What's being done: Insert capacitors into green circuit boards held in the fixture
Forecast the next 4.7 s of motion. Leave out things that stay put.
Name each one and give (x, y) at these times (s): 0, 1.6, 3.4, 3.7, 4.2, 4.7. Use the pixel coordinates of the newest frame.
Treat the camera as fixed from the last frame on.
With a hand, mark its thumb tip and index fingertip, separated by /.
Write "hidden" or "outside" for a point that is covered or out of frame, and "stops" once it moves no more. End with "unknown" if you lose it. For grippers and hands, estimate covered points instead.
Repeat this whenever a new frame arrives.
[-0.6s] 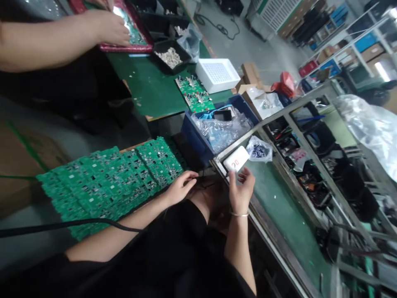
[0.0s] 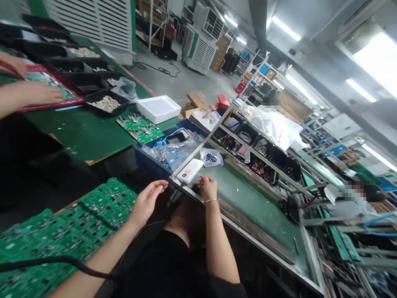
white power bank: (190, 171) hidden (201, 165) stops
clear bag of beige parts: (264, 124) (264, 124) (246, 101) (244, 104) (245, 95) (265, 109)
right hand: (202, 174)/(202, 176) (259, 148)/(257, 151) (281, 122)/(278, 119) (264, 145)/(260, 145) (271, 152)/(266, 152) (280, 165)/(277, 167)

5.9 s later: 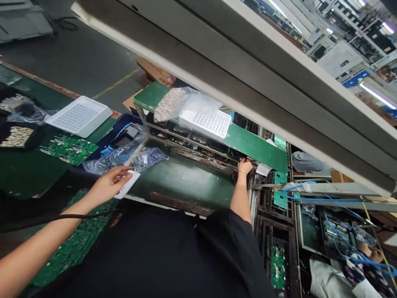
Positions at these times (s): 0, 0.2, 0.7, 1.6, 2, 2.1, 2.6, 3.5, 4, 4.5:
small black bin of components: hidden (237, 163) (196, 180) (191, 181) (191, 181) (191, 181) (191, 181) (240, 160) hidden hidden
left hand: (132, 175)/(133, 170) (139, 176)/(139, 172) (163, 174)/(163, 170) (150, 174)/(153, 172) (148, 167)/(151, 165) (156, 166)/(159, 164) (161, 169)/(163, 167) (153, 181)/(152, 180) (149, 181)/(148, 181) (154, 180)/(152, 178)

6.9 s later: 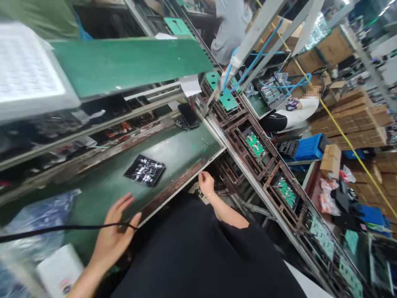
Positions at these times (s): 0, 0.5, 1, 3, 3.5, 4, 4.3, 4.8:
brown metal carrier frame: (226, 170) (227, 164) (225, 166) (226, 171) (226, 171) (225, 171) (221, 175) (218, 174)
black circuit board fixture plate: hidden (230, 158) (230, 158) (228, 170) (224, 176) (221, 182) (216, 182) (215, 182)
right hand: (199, 174)/(197, 175) (229, 174)/(231, 173) (228, 163)/(229, 165) unknown

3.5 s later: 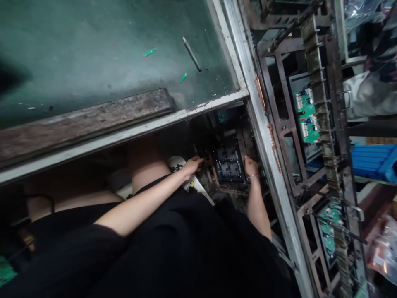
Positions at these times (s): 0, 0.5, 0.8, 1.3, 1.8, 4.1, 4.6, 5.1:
brown metal carrier frame: (228, 156) (227, 156) (218, 159) (215, 156) (217, 157) hidden (214, 158) (217, 155)
black circuit board fixture plate: (223, 163) (213, 171) (207, 168) stops

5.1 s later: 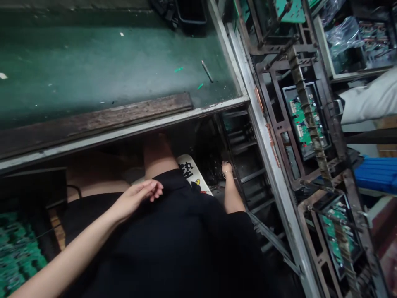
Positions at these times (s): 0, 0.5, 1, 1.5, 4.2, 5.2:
brown metal carrier frame: (222, 157) (221, 160) (279, 175) hidden outside outside
black circuit board fixture plate: (213, 168) hidden hidden hidden (207, 163) (227, 187)
left hand: (159, 184)/(163, 191) (196, 160)/(197, 161) (214, 203)/(217, 183) unknown
right hand: (219, 164)/(222, 165) (234, 173)/(231, 179) unknown

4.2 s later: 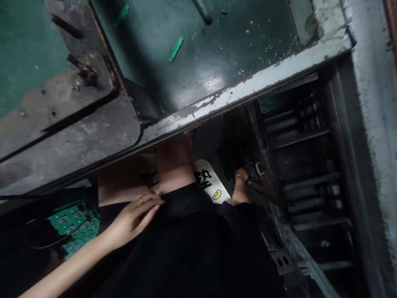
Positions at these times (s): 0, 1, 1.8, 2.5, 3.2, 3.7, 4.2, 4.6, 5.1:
black circuit board fixture plate: (234, 161) outside hidden hidden hidden outside outside outside outside
left hand: (155, 209)/(165, 203) (166, 279)/(180, 209) unknown

